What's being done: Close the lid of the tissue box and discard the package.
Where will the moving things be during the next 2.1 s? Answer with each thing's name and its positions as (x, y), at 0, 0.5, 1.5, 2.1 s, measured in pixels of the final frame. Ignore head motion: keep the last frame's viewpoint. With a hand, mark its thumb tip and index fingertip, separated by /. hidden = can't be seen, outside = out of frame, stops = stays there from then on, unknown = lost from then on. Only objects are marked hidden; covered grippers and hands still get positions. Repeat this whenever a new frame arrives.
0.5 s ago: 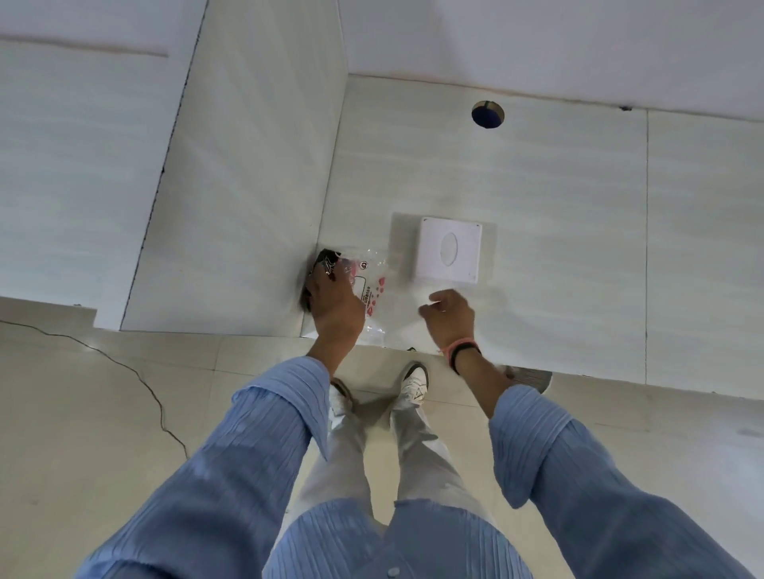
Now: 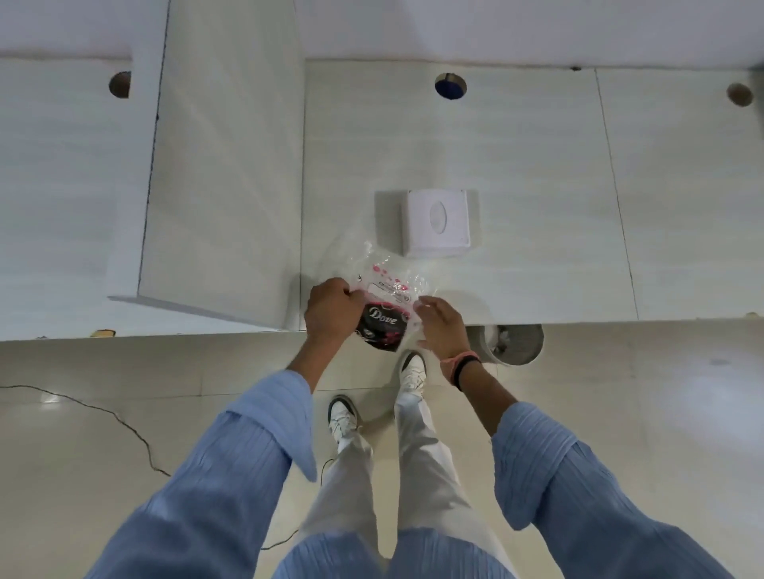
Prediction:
clear and black plastic tissue wrapper: (383, 303) (433, 372) (541, 367) (508, 336)
left hand: (356, 293)/(352, 307) (444, 388)/(447, 339) (500, 358)/(498, 351) (498, 352)/(501, 353)
right hand: (414, 306)/(414, 303) (443, 347)/(434, 358) (539, 373)/(536, 368) (525, 342)/(522, 347)

